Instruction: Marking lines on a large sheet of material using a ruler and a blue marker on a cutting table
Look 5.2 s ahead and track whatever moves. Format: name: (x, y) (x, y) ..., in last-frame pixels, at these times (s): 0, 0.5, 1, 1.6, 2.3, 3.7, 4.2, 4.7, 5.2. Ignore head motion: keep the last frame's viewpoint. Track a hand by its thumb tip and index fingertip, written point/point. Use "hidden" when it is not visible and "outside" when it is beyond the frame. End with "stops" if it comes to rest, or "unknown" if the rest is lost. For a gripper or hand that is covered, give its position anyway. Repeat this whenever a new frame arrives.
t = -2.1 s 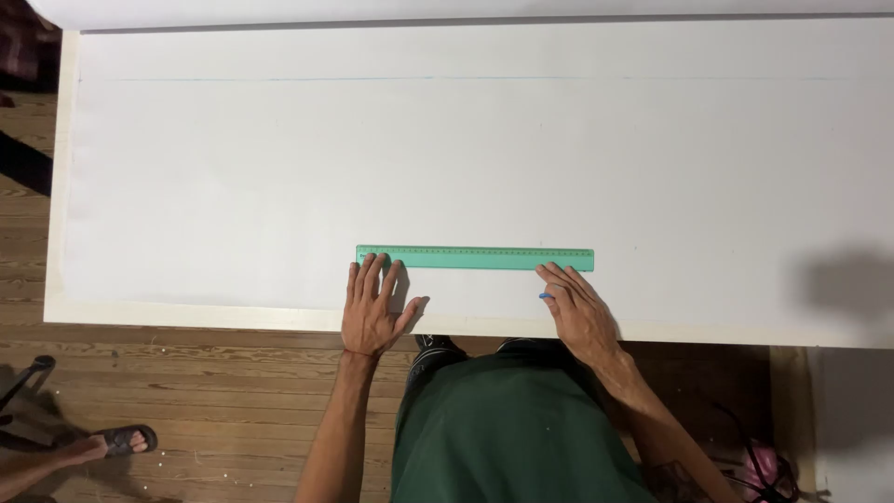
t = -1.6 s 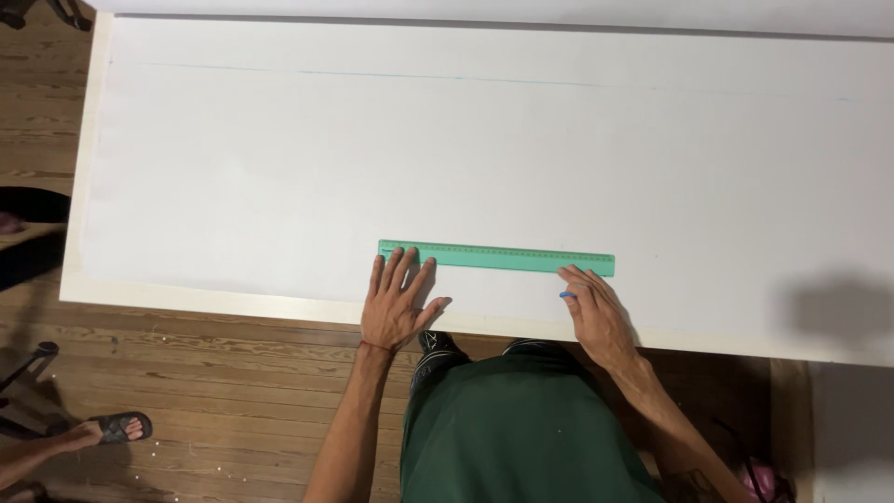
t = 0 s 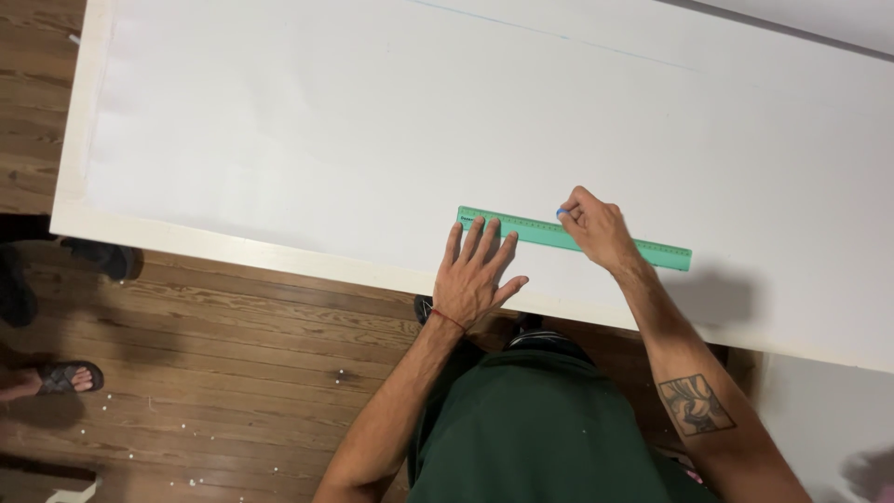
green plastic ruler: (574, 238) (573, 237) (575, 239) (567, 240) (562, 240) (512, 242) (440, 219) (399, 209) (402, 204)
small blue marking chalk: (562, 212) (562, 212) (555, 194) (468, 200) (472, 195) (569, 284) (492, 266) (478, 257) (480, 253)
left hand: (529, 278)/(515, 234) (531, 279)/(515, 234) (527, 288)/(515, 235) (521, 293)/(508, 241) (517, 290)/(507, 240) (458, 288)/(446, 239) (373, 264)/(370, 214) (336, 249)/(327, 204) (346, 236)/(328, 198)
right hand: (565, 221)/(564, 212) (563, 224)/(564, 214) (555, 198)/(559, 187) (469, 206)/(470, 196) (474, 202)/(473, 191) (564, 287)/(564, 281) (485, 266)/(490, 263) (472, 256)/(477, 252) (474, 254)/(479, 249)

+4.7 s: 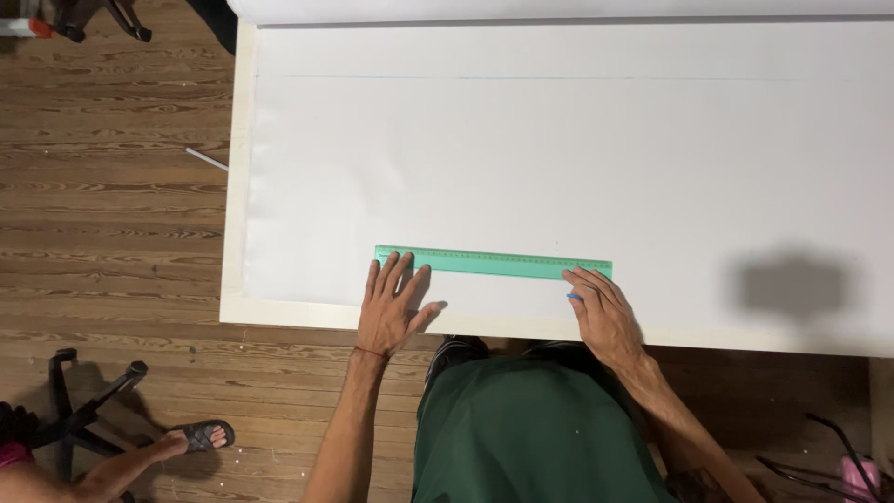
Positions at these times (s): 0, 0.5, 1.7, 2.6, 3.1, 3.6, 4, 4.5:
green plastic ruler: (493, 263) (495, 257) (488, 255) (466, 256) (464, 256) stops
small blue marking chalk: (574, 298) (576, 293) (539, 251) (463, 238) (464, 234) (464, 236) (458, 213) (372, 235)
right hand: (569, 297)/(573, 292) (570, 295)/(573, 289) (540, 254)/(543, 249) (463, 240)/(462, 234) (466, 238)/(463, 232) (464, 241)/(464, 236) (458, 216)/(459, 206) (371, 241)/(371, 231)

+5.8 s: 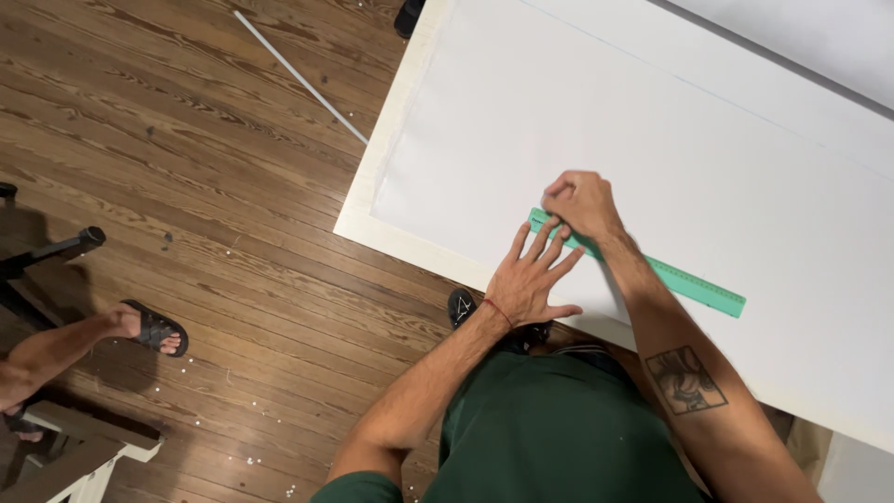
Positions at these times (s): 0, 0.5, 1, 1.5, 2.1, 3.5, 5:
green plastic ruler: (637, 263) (636, 264) (578, 251) (555, 233) (571, 235) (562, 224) (549, 222)
small blue marking chalk: (546, 200) (715, 234) (615, 297) (586, 279) (576, 273) (547, 216) (663, 184)
left hand: (585, 313)/(585, 249) (590, 310)/(588, 253) (537, 273)/(516, 233) (495, 255)/(490, 215) (500, 258)/(507, 219) (500, 253)/(499, 209) (493, 254)/(491, 211)
right hand: (536, 206)/(542, 198) (720, 233)/(722, 228) (609, 301)/(609, 295) (579, 282)/(582, 278) (572, 271)/(576, 269) (549, 222)/(554, 214) (662, 188)/(672, 183)

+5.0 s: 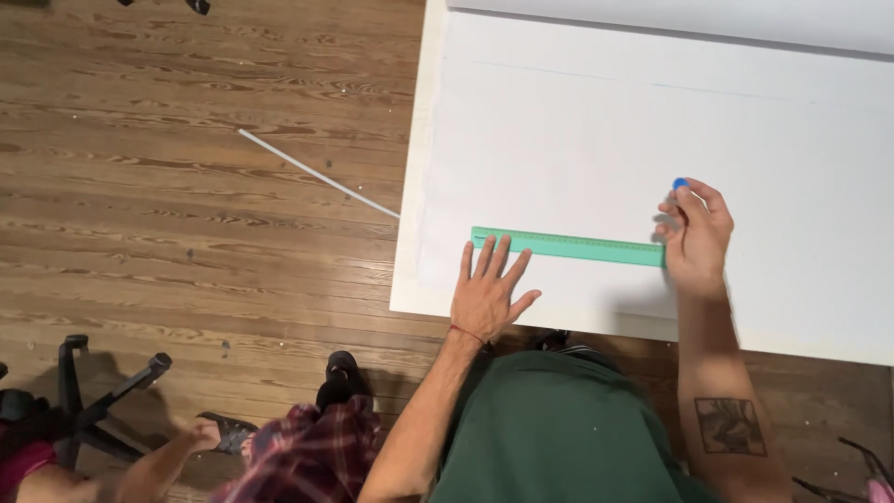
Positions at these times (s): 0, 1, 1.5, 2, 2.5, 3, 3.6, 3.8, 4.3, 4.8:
green plastic ruler: (587, 249) (595, 262) (613, 262) (607, 256) (597, 251) (593, 249) (594, 249) (594, 248) (602, 231) (611, 136)
small blue marking chalk: (680, 184) (706, 289) (723, 291) (715, 285) (705, 282) (701, 281) (704, 280) (703, 280) (734, 254) (719, 164)
left hand: (543, 292)/(529, 252) (524, 288)/(504, 256) (546, 292)/(526, 256) (541, 282)/(520, 250) (537, 276)/(511, 245) (536, 274)/(506, 245) (531, 279)/(506, 244) (530, 279)/(506, 243) (535, 267)/(509, 226) (558, 176)/(530, 137)
right hand: (680, 189)/(688, 182) (710, 293)/(708, 286) (725, 293)/(727, 276) (715, 288)/(717, 286) (703, 286)/(706, 283) (697, 287)/(699, 285) (704, 285)/(703, 280) (703, 286)/(702, 283) (734, 254)/(731, 251) (721, 166)/(722, 158)

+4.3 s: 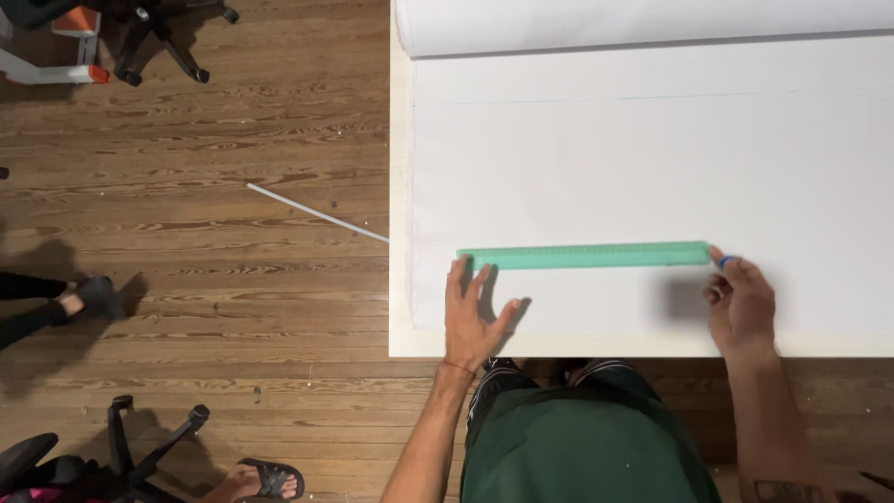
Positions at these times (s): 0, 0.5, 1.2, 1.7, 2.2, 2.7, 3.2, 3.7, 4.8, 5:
green plastic ruler: (584, 256) (584, 157) (578, 151) (577, 149) (575, 148) (573, 151) (574, 151) (571, 138) (551, 139) (550, 138)
small blue marking chalk: (726, 261) (701, 169) (692, 168) (690, 167) (687, 166) (687, 171) (688, 170) (553, 127) (459, 134) (459, 135)
left hand: (516, 303)/(489, 263) (534, 206)/(502, 170) (527, 193)/(499, 159) (527, 191)/(498, 157) (525, 187)/(497, 156) (528, 195)/(499, 160) (529, 195)/(498, 160) (528, 193)/(497, 156) (518, 199)/(493, 158) (518, 199)/(493, 158)
right hand: (727, 261)/(723, 258) (703, 170)/(703, 162) (693, 174)/(692, 169) (690, 172)/(689, 171) (688, 173)/(688, 169) (689, 175)/(687, 171) (690, 174)/(688, 170) (554, 125)/(558, 120) (459, 138)/(459, 133) (461, 141)/(461, 136)

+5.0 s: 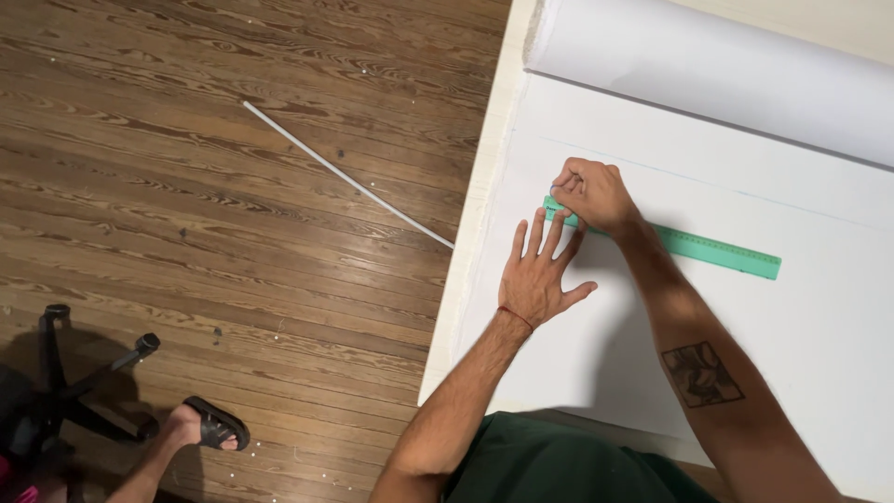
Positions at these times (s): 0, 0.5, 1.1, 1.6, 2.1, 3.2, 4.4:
green plastic ruler: (661, 238) (664, 241) (669, 245) (672, 249) (671, 250) (639, 380) (651, 388)
small blue marking chalk: (553, 190) (556, 184) (580, 178) (653, 227) (770, 290) (738, 420) (706, 376)
left hand: (600, 287)/(584, 230) (600, 290)/(583, 232) (601, 292)/(585, 232) (602, 293)/(586, 235) (603, 299)/(589, 240) (554, 426)/(554, 380) (560, 426)/(552, 374)
right hand: (554, 198)/(554, 191) (554, 187)/(557, 179) (584, 179)/(588, 164) (653, 230)/(656, 224) (771, 292)/(778, 292) (737, 423)/(740, 425) (705, 381)/(716, 366)

